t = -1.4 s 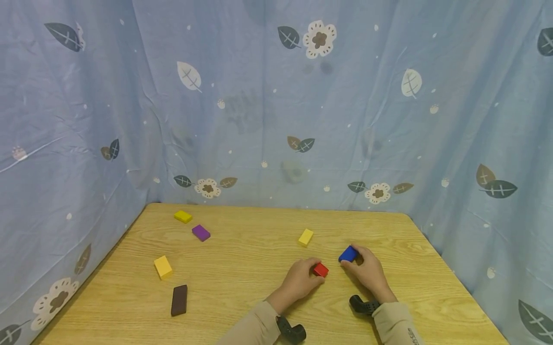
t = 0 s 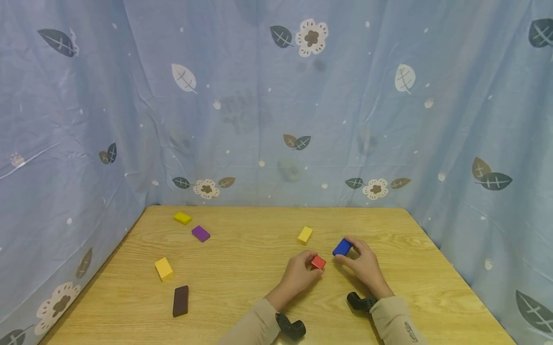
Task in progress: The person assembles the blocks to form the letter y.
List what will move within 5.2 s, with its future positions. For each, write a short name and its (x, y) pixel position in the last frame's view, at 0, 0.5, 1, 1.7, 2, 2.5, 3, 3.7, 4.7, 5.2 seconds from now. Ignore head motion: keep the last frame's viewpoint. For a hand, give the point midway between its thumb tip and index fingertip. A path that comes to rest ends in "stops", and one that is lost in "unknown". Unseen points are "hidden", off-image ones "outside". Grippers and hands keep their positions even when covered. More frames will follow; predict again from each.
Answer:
small red block: (318, 262) (311, 259) (298, 256) (293, 256) (292, 256) (288, 257) stops
blue rectangular block: (342, 248) (336, 248) (325, 247) (311, 245) (307, 245) (301, 244) stops
left hand: (322, 265) (316, 261) (301, 257) (296, 258) (296, 257) (292, 258) stops
right hand: (343, 248) (336, 249) (325, 247) (311, 245) (306, 245) (300, 244) stops

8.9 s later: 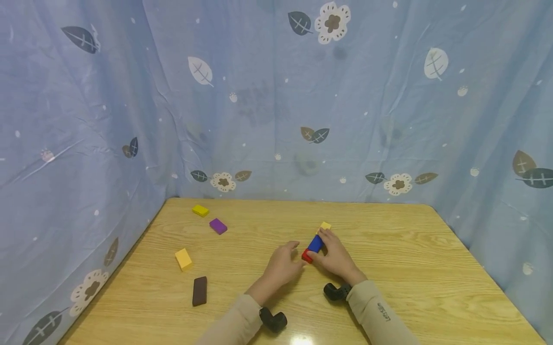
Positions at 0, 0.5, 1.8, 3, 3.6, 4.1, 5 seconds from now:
left hand: (304, 254) (277, 249) (218, 222) (217, 229) (217, 230) (215, 230) (223, 225)

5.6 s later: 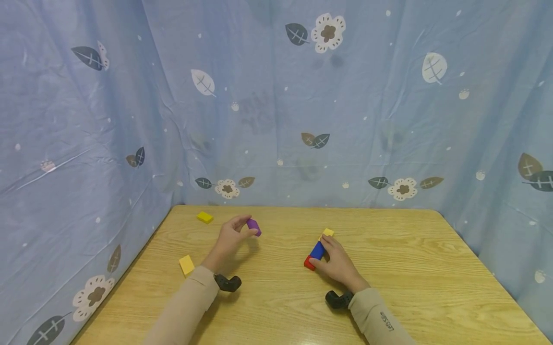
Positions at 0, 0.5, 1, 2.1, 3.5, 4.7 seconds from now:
purple rectangular block: (254, 227) (269, 236) (285, 249) (297, 247) (297, 251) (297, 253)
left hand: (255, 224) (271, 233) (286, 245) (302, 245) (299, 251) (298, 255)

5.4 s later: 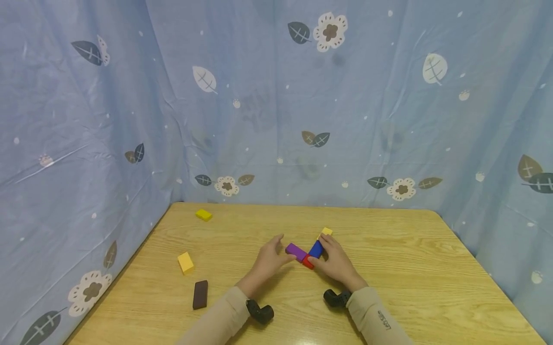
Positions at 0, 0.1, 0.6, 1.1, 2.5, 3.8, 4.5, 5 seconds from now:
left hand: (290, 245) (288, 243) (273, 228) (260, 220) (210, 204) (202, 212) stops

